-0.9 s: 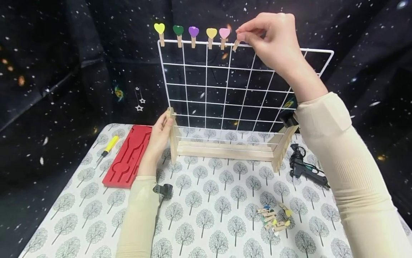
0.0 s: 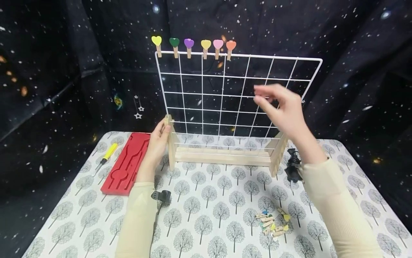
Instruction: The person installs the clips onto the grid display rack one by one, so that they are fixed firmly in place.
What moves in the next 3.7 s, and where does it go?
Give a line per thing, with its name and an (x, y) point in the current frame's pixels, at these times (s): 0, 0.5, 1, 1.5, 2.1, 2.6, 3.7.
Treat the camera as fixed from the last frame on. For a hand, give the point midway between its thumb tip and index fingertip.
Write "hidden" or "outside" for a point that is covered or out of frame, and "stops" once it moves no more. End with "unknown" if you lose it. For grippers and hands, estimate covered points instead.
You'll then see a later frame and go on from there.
yellow heart clip: (285, 215) (285, 215) (285, 215) (285, 215) (275, 188) (268, 113) (240, 51)
right hand: (251, 97) (261, 178) (279, 211) (278, 211) (270, 184) (270, 112) (238, 47)

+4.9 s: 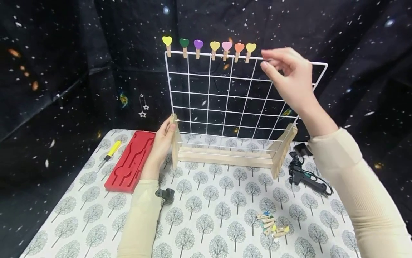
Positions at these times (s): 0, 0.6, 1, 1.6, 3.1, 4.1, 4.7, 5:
blue heart clip: (263, 216) (263, 216) (263, 216) (262, 219) (279, 66) (263, 53) stops

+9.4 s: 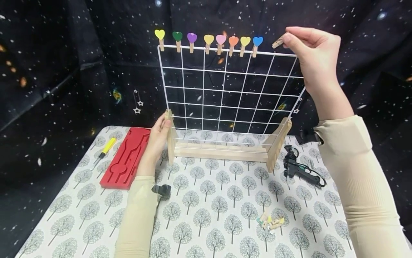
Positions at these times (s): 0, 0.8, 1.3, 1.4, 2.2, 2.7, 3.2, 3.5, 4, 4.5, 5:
dark green heart clip: (279, 42) (266, 49) stops
yellow heart clip: (279, 221) (279, 221) (279, 221) (279, 221) (279, 221) (279, 221) (281, 220) (280, 209) (275, 166) (291, 83) (288, 45)
right hand: (281, 38) (263, 43) (268, 45) (271, 50) (260, 180) (276, 216) (277, 216) (275, 206) (273, 164) (291, 83) (288, 42)

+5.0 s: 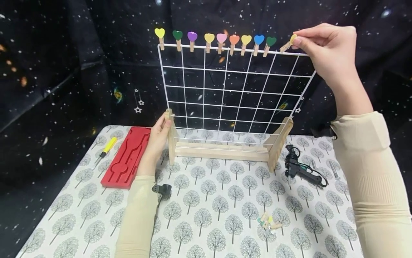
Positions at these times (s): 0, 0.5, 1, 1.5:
yellow heart clip: (289, 44) (285, 46) (281, 48) (281, 48)
right hand: (290, 40) (286, 39) (281, 39) (280, 43)

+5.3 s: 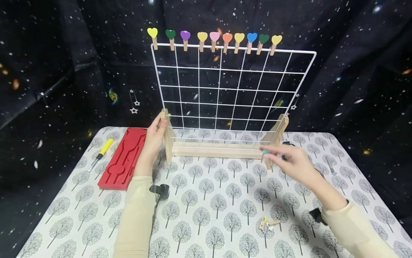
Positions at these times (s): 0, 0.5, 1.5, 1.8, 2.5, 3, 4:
teal heart clip: (265, 154) (295, 80) (290, 39) (287, 41) (284, 47) (285, 46) (286, 44)
right hand: (260, 152) (296, 75) (289, 34) (286, 37) (282, 41) (281, 41) (260, 167)

